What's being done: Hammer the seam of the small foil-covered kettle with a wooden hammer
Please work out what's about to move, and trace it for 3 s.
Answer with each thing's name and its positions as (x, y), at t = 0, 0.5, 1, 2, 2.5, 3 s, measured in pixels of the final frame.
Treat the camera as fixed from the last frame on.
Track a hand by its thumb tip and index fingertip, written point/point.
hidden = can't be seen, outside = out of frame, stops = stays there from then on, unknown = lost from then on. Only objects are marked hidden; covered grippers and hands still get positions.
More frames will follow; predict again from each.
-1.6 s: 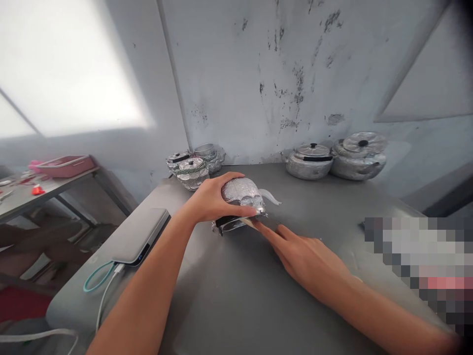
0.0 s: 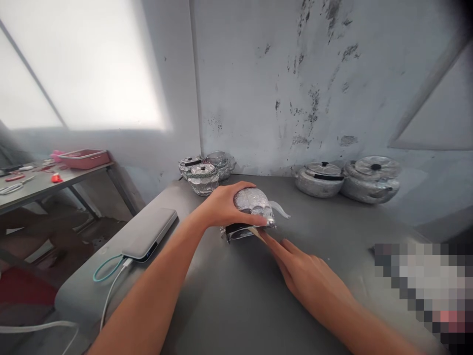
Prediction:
wooden-handled hammer: (275, 251) (276, 251) (276, 249) (285, 268) (288, 271) (287, 272)
left hand: (266, 223)/(258, 188) (265, 223)/(257, 188) (265, 223)/(257, 188) (260, 215)/(253, 186) (267, 222)/(259, 189) (264, 218)/(256, 187)
right hand: (285, 258)/(259, 231) (279, 254)/(262, 229) (277, 252)/(263, 229) (273, 263)/(273, 268) (275, 262)/(277, 271) (274, 263)/(272, 268)

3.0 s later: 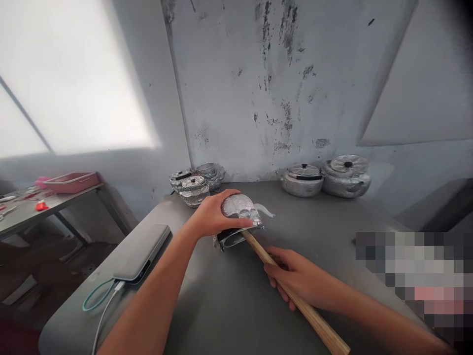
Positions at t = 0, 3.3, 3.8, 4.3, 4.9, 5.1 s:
small foil-covered kettle: (237, 220) hidden (225, 196) (230, 199) (236, 224) (231, 213)
right hand: (265, 266)/(263, 271) (270, 260)/(277, 271) (269, 260)/(281, 272) (271, 259)/(274, 269) (269, 262)/(274, 271) (268, 262)/(277, 273)

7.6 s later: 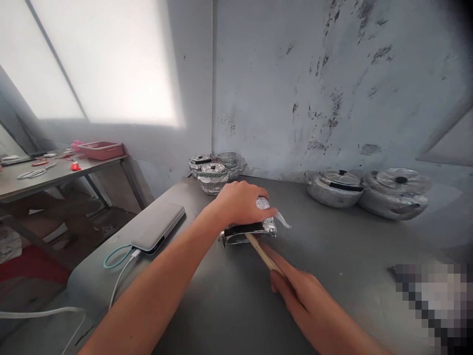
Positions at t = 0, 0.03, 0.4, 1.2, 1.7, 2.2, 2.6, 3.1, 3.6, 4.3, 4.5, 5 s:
left hand: (278, 211)/(268, 202) (278, 211)/(267, 202) (275, 209)/(265, 201) (282, 209)/(266, 202) (277, 234)/(272, 204) stops
right hand: (275, 270)/(259, 246) (274, 270)/(259, 245) (272, 266)/(259, 241) (273, 262)/(261, 239) (271, 264)/(256, 250) (271, 265)/(259, 248) (270, 265)/(258, 249) (268, 269)/(254, 257) (269, 266)/(258, 269) (267, 268)/(257, 272) (270, 265)/(260, 266) (268, 268)/(257, 270)

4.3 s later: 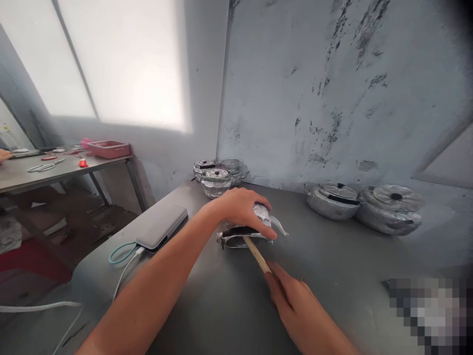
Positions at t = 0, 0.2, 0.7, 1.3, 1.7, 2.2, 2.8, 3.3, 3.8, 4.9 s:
right hand: (265, 272)/(255, 276) (268, 269)/(258, 270) (266, 272)/(255, 274) (264, 270)/(254, 274) (263, 271)/(256, 283) (261, 272)/(251, 277) (262, 273)/(252, 276) (262, 272)/(251, 272) (263, 275)/(252, 276) (261, 285)/(251, 283)

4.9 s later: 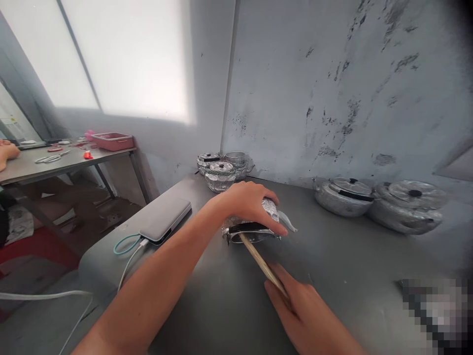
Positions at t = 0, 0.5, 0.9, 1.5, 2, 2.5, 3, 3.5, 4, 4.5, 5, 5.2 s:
wooden-handled hammer: (271, 276) (271, 275) (272, 277) (273, 278) (282, 272) (278, 274) (284, 277) (284, 277) (278, 276) (278, 275) (277, 271) (279, 269)
left hand: (287, 237)/(279, 207) (289, 237)/(279, 207) (290, 238)/(280, 207) (286, 232)/(277, 204) (281, 223)/(273, 202) (284, 226)/(274, 202) (284, 225)/(274, 202) (284, 226)/(274, 202) (287, 233)/(278, 205) stops
right hand: (268, 281)/(257, 278) (269, 283)/(258, 275) (269, 283)/(261, 282) (281, 293)/(266, 269) (278, 270)/(290, 297) (274, 268)/(277, 294) (278, 267)/(270, 282) (272, 267)/(273, 289) (274, 274)/(281, 301) (273, 273)/(280, 300) (279, 276)/(264, 255) (281, 275)/(265, 250)

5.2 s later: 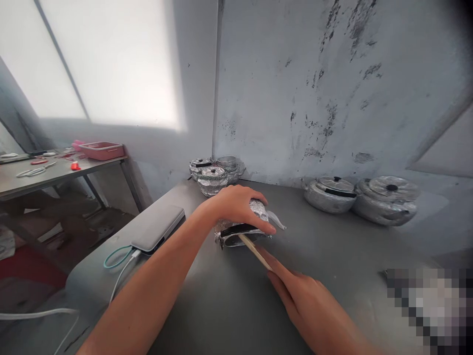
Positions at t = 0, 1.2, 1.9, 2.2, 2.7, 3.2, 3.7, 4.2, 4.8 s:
wooden-handled hammer: (271, 269) (272, 268) (277, 266) (276, 266) (280, 267) (275, 267) (275, 269) (280, 267) (295, 270)
left hand: (276, 234)/(268, 207) (275, 232)/(267, 206) (275, 232)/(267, 206) (275, 232)/(267, 206) (275, 233)/(267, 206) (275, 232)/(267, 206) (275, 232)/(267, 206) (273, 231)/(267, 207) (259, 210)/(257, 200)
right hand: (273, 275)/(258, 251) (275, 275)/(260, 249) (275, 270)/(265, 262) (276, 270)/(266, 261) (277, 267)/(268, 256) (277, 271)/(266, 264) (277, 271)/(266, 263) (282, 270)/(284, 284) (290, 267)/(306, 287)

